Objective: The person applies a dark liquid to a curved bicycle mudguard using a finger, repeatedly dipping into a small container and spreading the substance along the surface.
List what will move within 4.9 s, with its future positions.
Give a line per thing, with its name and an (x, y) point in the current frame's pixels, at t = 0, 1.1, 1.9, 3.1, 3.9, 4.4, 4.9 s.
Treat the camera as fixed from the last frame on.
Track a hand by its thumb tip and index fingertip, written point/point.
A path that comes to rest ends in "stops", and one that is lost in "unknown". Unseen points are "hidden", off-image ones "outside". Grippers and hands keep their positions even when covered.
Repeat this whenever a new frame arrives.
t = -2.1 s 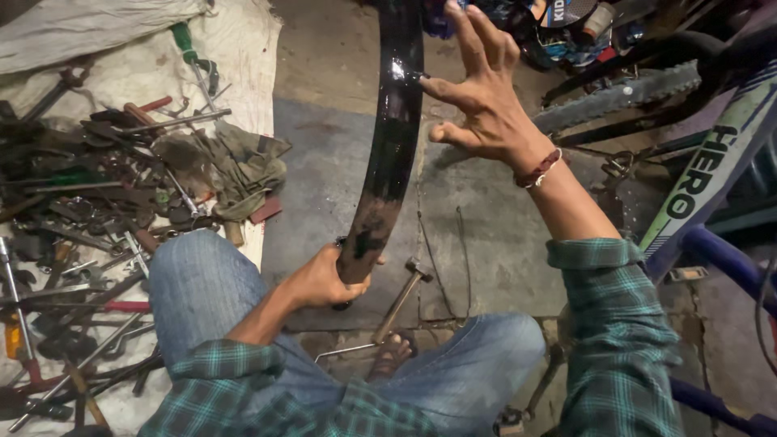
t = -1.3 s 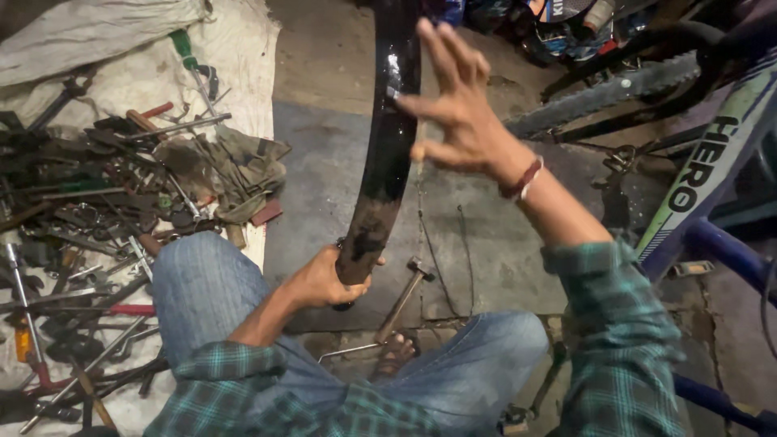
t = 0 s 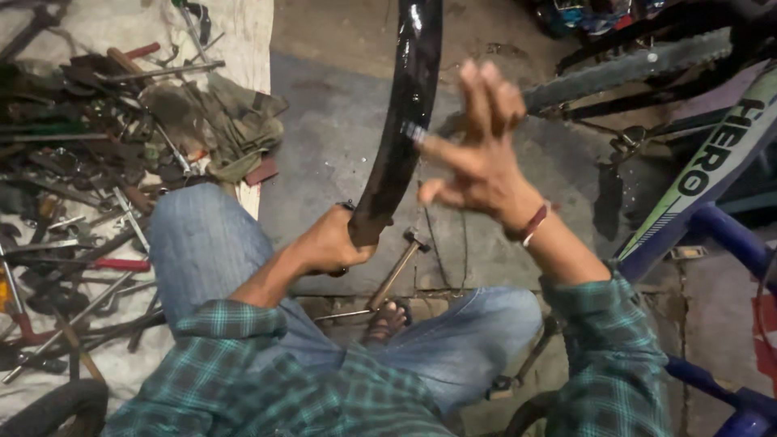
curved black bicycle mudguard: (398, 146) (419, 146) (420, 142) (421, 141) (411, 143) (419, 144) (403, 150)
left hand: (371, 247)/(385, 227) (375, 238)/(375, 227) (375, 234)/(373, 222) (369, 236)/(379, 219) (372, 237)/(366, 230) stops
right hand: (415, 204)/(412, 146) (417, 214)/(440, 177) (407, 226)/(403, 174) (401, 241)/(387, 183) (408, 224)/(400, 166) (382, 261)/(385, 197) (410, 247)/(396, 192)

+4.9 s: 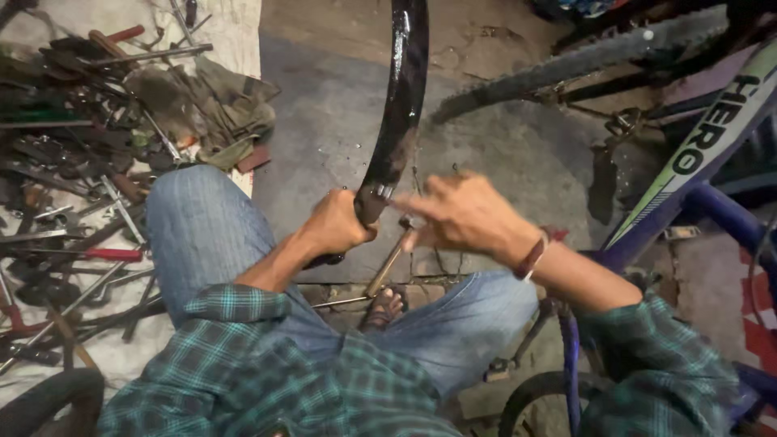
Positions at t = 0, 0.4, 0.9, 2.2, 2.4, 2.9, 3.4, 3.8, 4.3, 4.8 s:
curved black bicycle mudguard: (396, 136) (395, 136) (392, 138) (344, 63) (344, 60) outside (34, 54) (109, 62) (192, 76) (242, 29)
left hand: (373, 228)/(366, 216) (372, 227)/(369, 211) (372, 225)/(366, 216) (423, 185)/(421, 132) (425, 206)/(426, 136) (299, 92)/(181, 52) (121, 67)/(2, 34) (171, 81)/(70, 26) (225, 94)/(168, 38) (257, 90)/(220, 44)
right hand: (406, 231)/(390, 176) (393, 230)/(381, 172) (402, 216)/(397, 165) (422, 195)/(412, 193) (414, 179)/(413, 176) (393, 153)/(391, 129) (369, 189)/(383, 172) (339, 224)/(332, 203) (331, 223)/(328, 204) (329, 224)/(323, 202)

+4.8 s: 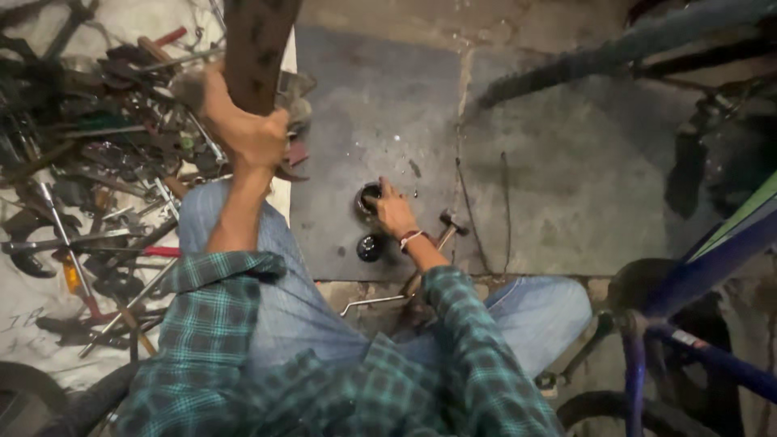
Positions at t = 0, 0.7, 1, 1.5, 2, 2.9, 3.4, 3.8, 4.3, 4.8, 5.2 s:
curved black bicycle mudguard: (257, 42) (292, 23) (283, 22) stops
left hand: (276, 102)/(237, 61) (295, 128)/(269, 86) (293, 129)/(267, 89) (298, 132)/(275, 95) stops
right hand: (368, 221)/(363, 199) (377, 103)/(391, 31) (353, 47)/outside (354, 43)/outside (354, 45)/(318, 21) outside (368, 14)/outside outside outside (361, 51)/(335, 23) (364, 24)/outside

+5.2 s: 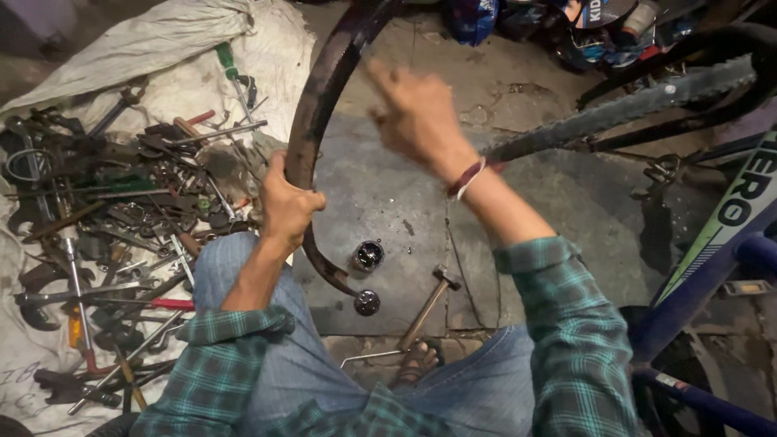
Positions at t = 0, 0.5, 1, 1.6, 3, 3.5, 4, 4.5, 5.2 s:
curved black bicycle mudguard: (313, 112) (317, 112) (320, 113) (313, 116) (335, 117) (330, 120) (333, 123) (331, 121) (330, 116)
right hand: (380, 111)/(368, 67) (360, 146)/(315, 112) (360, 176)/(309, 143) (380, 122)/(375, 88) (375, 190)/(365, 98) (418, 120)/(382, 98) (442, 89)/(403, 58) (399, 123)/(377, 83) (420, 94)/(407, 47)

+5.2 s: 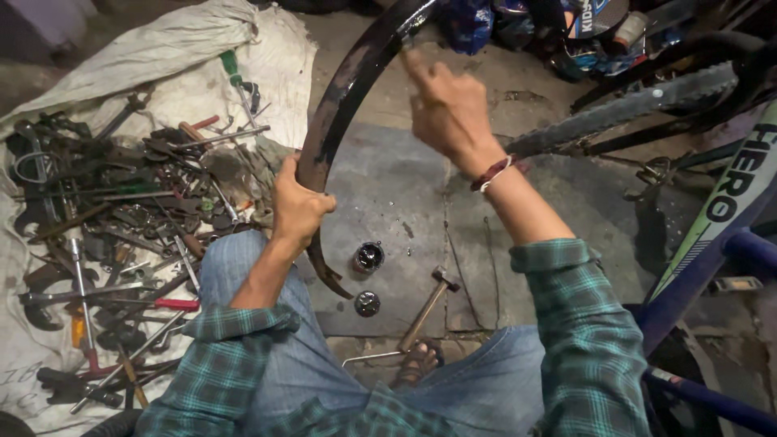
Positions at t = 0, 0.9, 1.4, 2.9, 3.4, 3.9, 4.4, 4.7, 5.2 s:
curved black bicycle mudguard: (330, 118) (268, 144) (243, 151) (299, 107) (304, 107) (303, 106) (298, 104) (302, 109) (306, 108)
left hand: (331, 195)/(315, 164) (301, 189)/(278, 153) (281, 188)/(250, 151) (314, 203)/(304, 160) stops
right hand: (418, 96)/(406, 51) (396, 279)/(383, 253) (373, 263)/(365, 257) (375, 85)/(375, 25) (404, 43)/outside (418, 30)/outside (351, 104)/(345, 50) (405, 43)/outside (381, 82)/(357, 55)

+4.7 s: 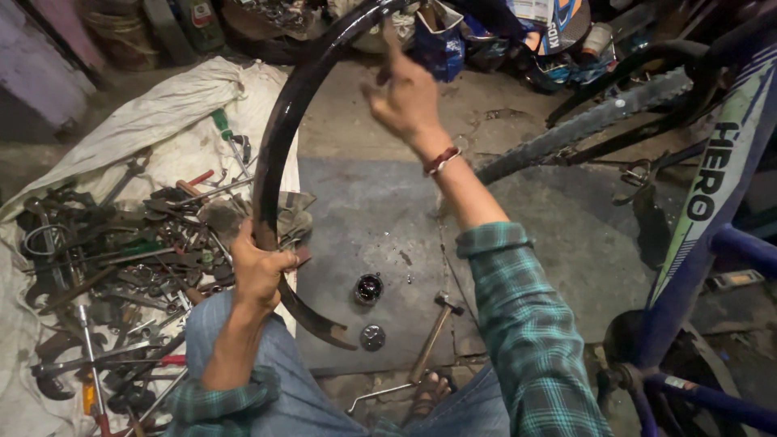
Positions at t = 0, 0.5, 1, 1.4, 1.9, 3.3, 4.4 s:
curved black bicycle mudguard: (271, 164) (275, 162) (278, 163) (268, 166) (278, 165) (280, 162) (170, 218)
left hand: (296, 254)/(280, 215) (297, 254)/(284, 216) (300, 255)/(285, 215) (295, 251)/(282, 213) (301, 254)/(285, 216) (316, 241)/(289, 222) (219, 236)/(171, 202)
right hand: (363, 88)/(386, 21) (344, 127)/(317, 107) (409, 64)/outside (309, 191)/(274, 182) (427, 59)/outside (326, 345)/(356, 272) (388, 302)/(391, 270)

